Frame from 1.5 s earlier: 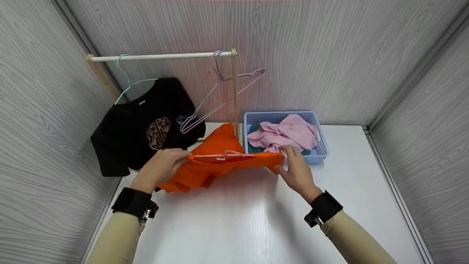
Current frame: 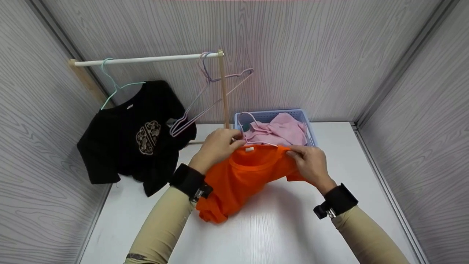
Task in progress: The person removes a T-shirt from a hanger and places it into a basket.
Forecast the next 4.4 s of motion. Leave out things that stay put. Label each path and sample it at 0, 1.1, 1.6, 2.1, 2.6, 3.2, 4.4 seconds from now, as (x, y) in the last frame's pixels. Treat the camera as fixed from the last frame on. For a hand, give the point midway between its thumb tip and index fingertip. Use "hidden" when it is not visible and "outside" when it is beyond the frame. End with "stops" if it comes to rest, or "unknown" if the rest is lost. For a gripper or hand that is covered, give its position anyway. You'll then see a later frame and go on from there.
orange T-shirt: (238, 177) (242, 176) (241, 181) (239, 190) (236, 196) (236, 195) (240, 194)
pink hanger: (251, 143) (234, 148) (251, 144) (256, 137) (258, 132) (221, 129) (205, 96)
left hand: (242, 139) (225, 142) (243, 136) (251, 134) (253, 126) (216, 124) (196, 86)
right hand: (282, 146) (305, 158) (281, 159) (259, 170) (245, 188) (258, 191) (277, 190)

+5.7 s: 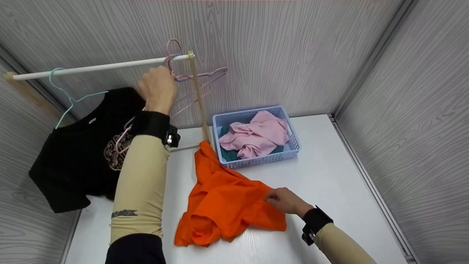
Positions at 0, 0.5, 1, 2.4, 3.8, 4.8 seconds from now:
orange T-shirt: (226, 202) (224, 202) (218, 202) (243, 206) (246, 128) (253, 132)
pink hanger: (178, 88) (180, 94) (181, 98) stops
left hand: (169, 75) (169, 85) (170, 117) (180, 185) (173, 196) (177, 193)
right hand: (263, 197) (261, 196) (231, 185) (249, 191) (249, 117) (259, 146)

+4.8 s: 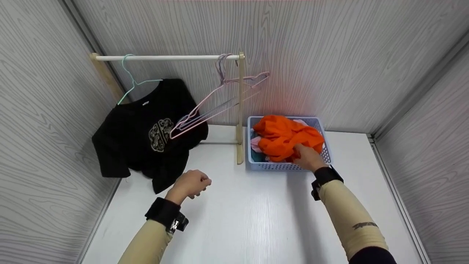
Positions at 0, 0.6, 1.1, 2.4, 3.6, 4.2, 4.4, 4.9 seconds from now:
black printed T-shirt: (150, 133) (150, 133) (150, 133) (162, 133) (146, 159) (160, 171) (175, 173) (230, 185)
mint green hanger: (136, 85) (136, 85) (136, 85) (145, 87) (128, 128) (158, 160) (178, 160) (228, 151)
left hand: (207, 180) (197, 167) (160, 150) (131, 114) (94, 151) (116, 162) (137, 158) (189, 151)
right hand: (290, 152) (292, 176) (293, 187) (290, 199) (287, 204) (279, 193) (273, 177) (272, 164)

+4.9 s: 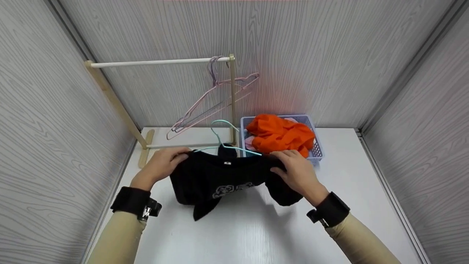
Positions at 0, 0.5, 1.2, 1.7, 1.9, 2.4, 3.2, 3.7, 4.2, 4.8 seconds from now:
black printed T-shirt: (227, 180) (238, 180) (240, 181) (238, 179) (237, 182) (238, 190) (230, 201) stops
mint green hanger: (224, 147) (243, 145) (238, 148) (227, 151) (231, 148) (256, 147) (226, 140) (172, 143) (139, 139) (175, 81)
left hand: (187, 151) (208, 147) (228, 148) (217, 151) (222, 151) (247, 147) (219, 141) (166, 145) (133, 138) (169, 80)
right hand: (267, 158) (282, 154) (285, 155) (296, 160) (287, 161) (266, 169) (269, 181) (275, 184) (278, 184) (281, 185)

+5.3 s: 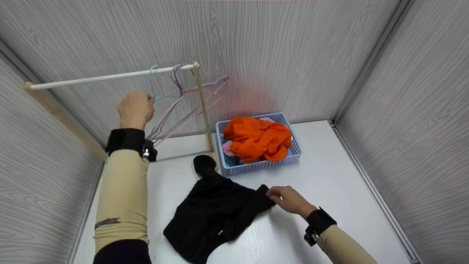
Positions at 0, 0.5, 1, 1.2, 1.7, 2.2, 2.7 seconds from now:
black printed T-shirt: (215, 209) (214, 210) (212, 212) (212, 212) (216, 218) (229, 210) (237, 163)
left hand: (149, 98) (123, 115) (102, 180) (120, 198) (146, 201) (152, 199) (155, 198)
right hand: (266, 193) (254, 193) (215, 193) (207, 205) (218, 215) (228, 195) (236, 148)

